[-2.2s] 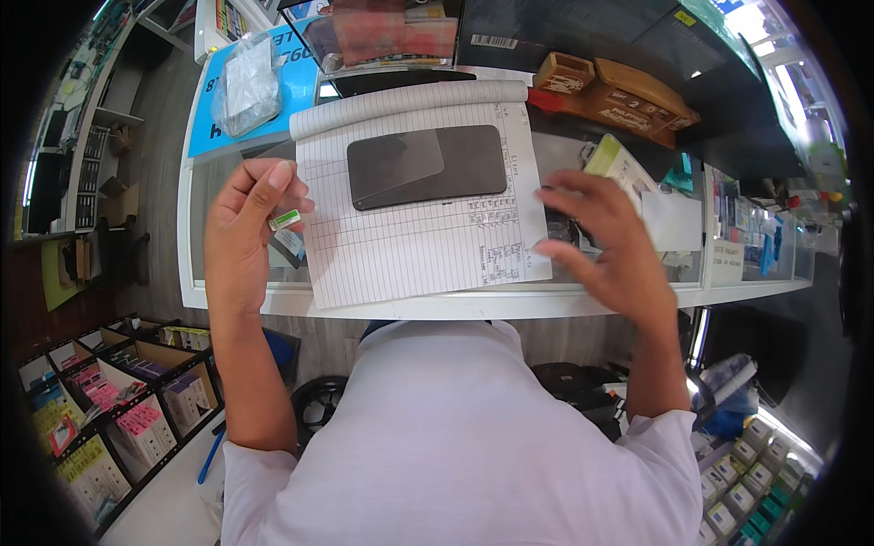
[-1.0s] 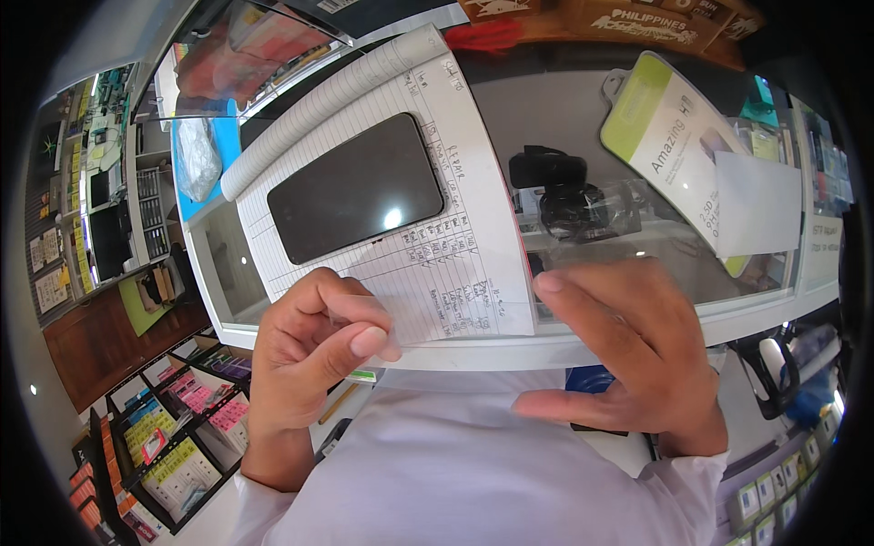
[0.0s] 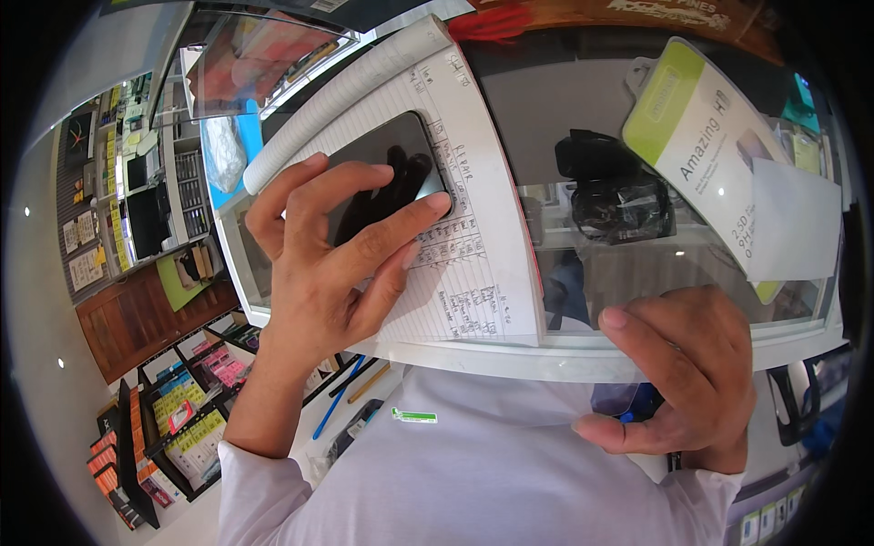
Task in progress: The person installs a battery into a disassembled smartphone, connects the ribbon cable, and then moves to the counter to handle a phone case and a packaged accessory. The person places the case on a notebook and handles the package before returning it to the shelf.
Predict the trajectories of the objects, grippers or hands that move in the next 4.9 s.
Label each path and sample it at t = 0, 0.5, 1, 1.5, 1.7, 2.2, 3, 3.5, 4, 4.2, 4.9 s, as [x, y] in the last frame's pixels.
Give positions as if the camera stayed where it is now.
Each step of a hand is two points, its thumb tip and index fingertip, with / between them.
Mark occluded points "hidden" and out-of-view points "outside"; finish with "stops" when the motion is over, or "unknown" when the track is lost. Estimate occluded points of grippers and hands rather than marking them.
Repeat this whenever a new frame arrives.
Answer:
black smartphone: [376, 182] [372, 181] [328, 197] [325, 217] [365, 206] [355, 214] stops
clear screen protector with green tab: [503, 369] [504, 371] [538, 344] [566, 321] [599, 309] [437, 204] [356, 212] [358, 213] [359, 211] [325, 215] [645, 106]
left hand: [394, 249]/[423, 214] [411, 260]/[375, 119] [347, 266]/[324, 123] [333, 301]/[306, 136] [371, 269]/[349, 140] [335, 295]/[266, 186] [333, 261]/[292, 196] [336, 264]/[294, 197] [337, 259]/[294, 198] [310, 267]/[254, 201] [302, 252]/[291, 229]
right hand: [589, 414]/[609, 317] [580, 420]/[611, 312] [601, 400]/[625, 294] [621, 383]/[639, 277] [630, 391]/[666, 260] [555, 313]/[540, 152] [458, 243]/[407, 147] [458, 249]/[415, 142] [467, 248]/[418, 139] [437, 253]/[413, 148] [745, 224]/[713, 130]

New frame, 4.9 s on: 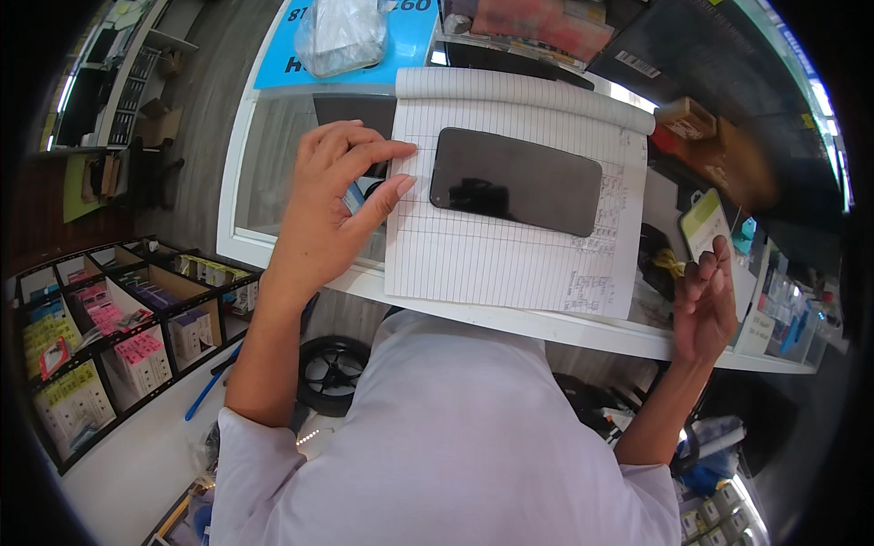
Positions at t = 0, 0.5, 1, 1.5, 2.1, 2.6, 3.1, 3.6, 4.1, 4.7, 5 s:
clear screen protector with green tab: [690, 212] [684, 188] [706, 219] [742, 273] hidden hidden hidden hidden hidden hidden hidden
left hand: [402, 186]/[402, 156] [369, 160]/[371, 137] [321, 168]/[335, 155] [316, 181]/[333, 181] [650, 354]/[631, 318] [699, 456]/[698, 453] [700, 486]/[701, 484] [706, 485]/[703, 479] [724, 480]/[718, 480] [734, 471]/[730, 471] [733, 475]/[730, 476]
right hand: [722, 275]/[712, 234] [712, 238]/[701, 221] [729, 261]/[713, 250] [751, 324]/[737, 305] [745, 361]/[746, 358] [684, 449]/[674, 442] [696, 486]/[699, 476] [704, 481]/[700, 477] [716, 481]/[714, 477] [731, 469]/[727, 467] [733, 478]/[730, 477]

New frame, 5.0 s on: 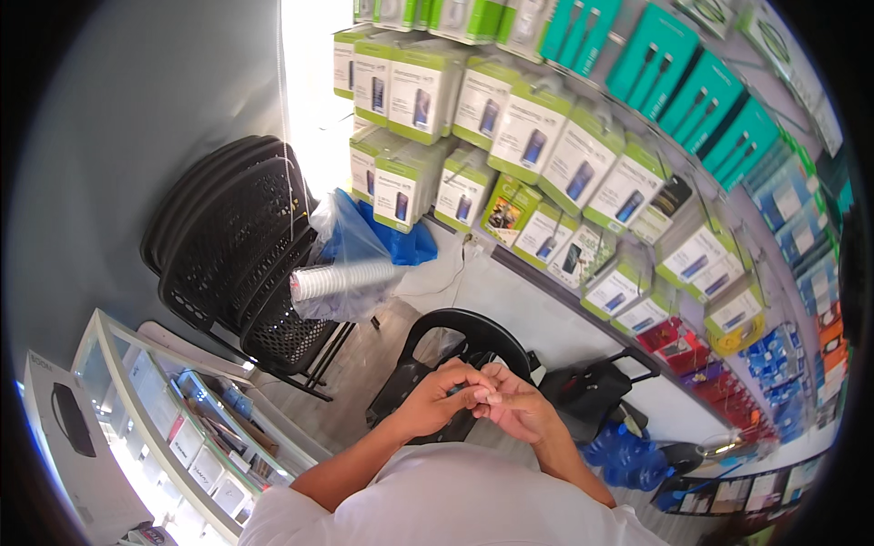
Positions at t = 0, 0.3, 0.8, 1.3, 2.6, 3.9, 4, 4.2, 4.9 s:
green and white screen protector package: [719, 270] [719, 270] [719, 270] [719, 270] [719, 270] [630, 422] [627, 423] [623, 430] [694, 467]
left hand: [481, 390]/[487, 388] [486, 372]/[489, 372] [415, 331]/[419, 340] [442, 316]/[447, 321] [695, 294]/[676, 284] [625, 416]/[613, 413] [623, 416]/[609, 415] [625, 422]/[608, 418] [698, 461]/[688, 464]
right hand: [493, 393]/[479, 375] [623, 465]/[615, 441] outside/[637, 539] [359, 539]/[398, 476] [696, 462]/[680, 465] [630, 436]/[623, 417] [627, 436]/[617, 418] [624, 434]/[616, 422] [709, 489]/[704, 490]

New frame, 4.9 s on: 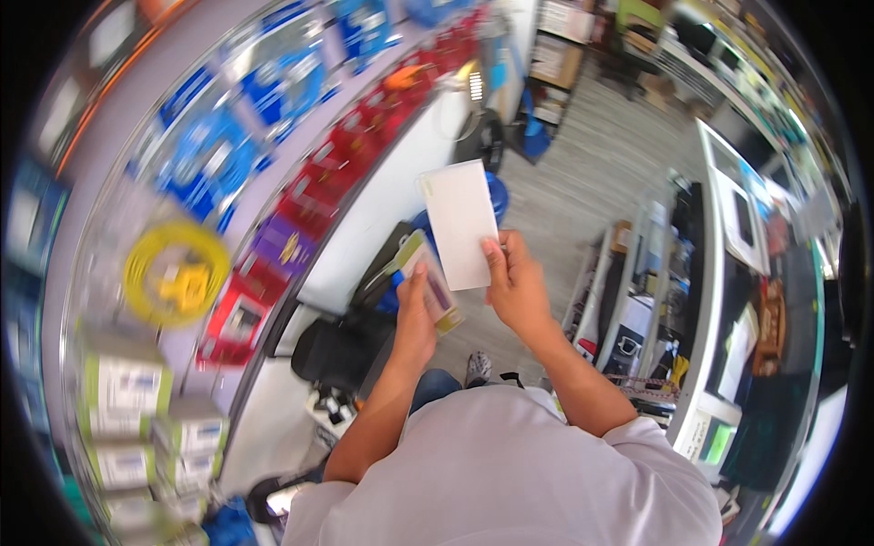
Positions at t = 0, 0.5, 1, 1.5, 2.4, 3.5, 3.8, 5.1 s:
clear screen protector with green tab: [460, 225] [711, 314] [722, 385] [743, 323] [737, 200] [746, 206] [745, 214] [737, 222]
green and white screen protector package: [426, 280] [653, 239] [736, 355] stops
white paper sleeve: [460, 225] [706, 318] [714, 388] [732, 331] [747, 339] stops
left hand: [416, 269]/[427, 269] [640, 244]/[649, 226] [754, 341]/[762, 337] [755, 288]/[759, 289] [733, 172]/[728, 174] [746, 186]/[740, 190] [729, 191]/[750, 197] [718, 195]/[740, 208]
right hand: [480, 249]/[483, 248] [700, 344]/[693, 343] [706, 411]/[701, 410] [733, 363]/[728, 364] [757, 349]/[772, 361] [738, 229]/[765, 233] [735, 239]/[757, 246] [731, 236]/[751, 249]

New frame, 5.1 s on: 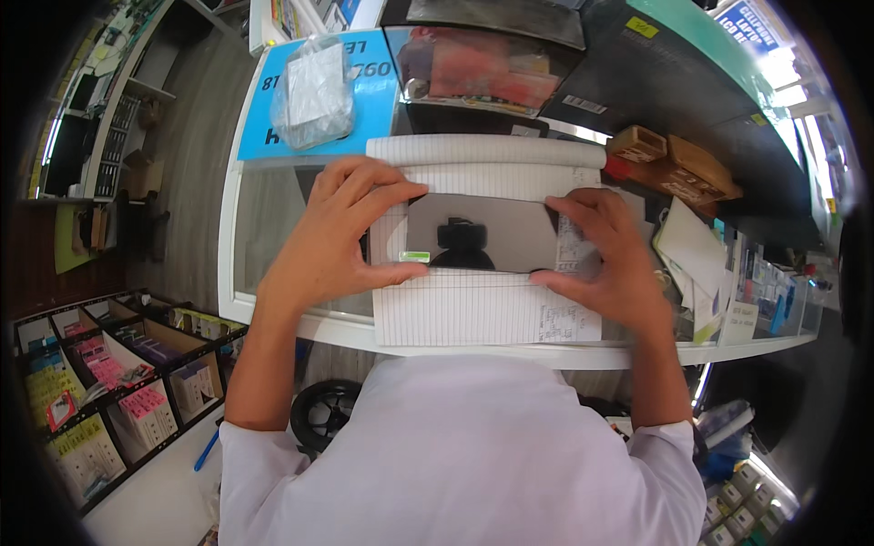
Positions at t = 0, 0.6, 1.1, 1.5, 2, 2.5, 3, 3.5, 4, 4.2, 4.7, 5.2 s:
black smartphone: [482, 233] [482, 233] [482, 233] [482, 233] [458, 209] [221, 200] [207, 185] [215, 193] [217, 199] [215, 196] [260, 202] [488, 227]
clear screen protector with green tab: [478, 233] [710, 304] [744, 347] [745, 312] [701, 363] [335, 353] [270, 303] [281, 295] [276, 289] [273, 283] [522, 283] [644, 377]
left hand: [406, 274]/[413, 198] [578, 285]/[627, 262] [647, 230]/[658, 219] [502, 242]/[503, 172] [477, 233]/[457, 180] [213, 201]/[239, 149] [202, 193]/[220, 145] [220, 217]/[221, 180] [232, 231]/[227, 193] [231, 228]/[227, 189] [272, 217]/[284, 167] [483, 233]/[511, 171]
right hand: [538, 284]/[552, 205] [683, 356]/[685, 324] [724, 377]/[720, 364] [733, 349]/[726, 337] [711, 343]/[700, 331] [355, 283]/[256, 200] [293, 241]/[214, 156] [311, 233]/[218, 157] [302, 214]/[200, 167] [296, 205]/[195, 162] [507, 166]/[516, 141] [662, 377]/[658, 353]

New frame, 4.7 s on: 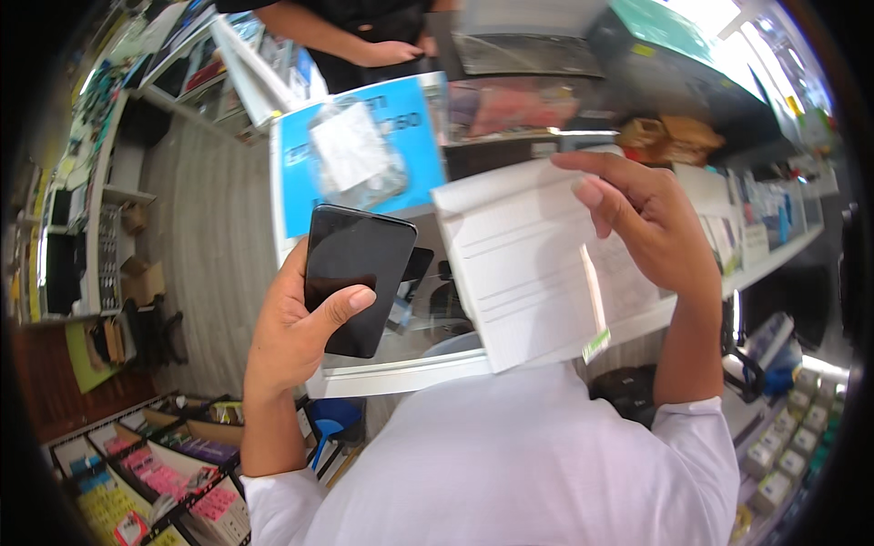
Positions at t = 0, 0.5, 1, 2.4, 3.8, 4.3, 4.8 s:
black smartphone: [354, 278] [552, 245] stops
clear screen protector with green tab: [612, 280] [700, 323] [753, 322] [784, 317] [698, 350] [748, 281] [730, 232]
white paper sleeve: [699, 188] [699, 188] [704, 191] [691, 340] [678, 355] [742, 280] [738, 235]
left hand: [377, 290]/[363, 239] [549, 252]/[555, 192] [674, 206]/[685, 186] [686, 349]/[677, 342] [700, 345]/[687, 333] [729, 282]/[714, 263] [692, 238]/[672, 211]
right hand: [580, 193]/[567, 168] [714, 317]/[703, 300] [766, 319]/[757, 314] [799, 328]/[795, 303] [722, 336]/[723, 307] [752, 297]/[734, 280] [735, 248]/[724, 236]

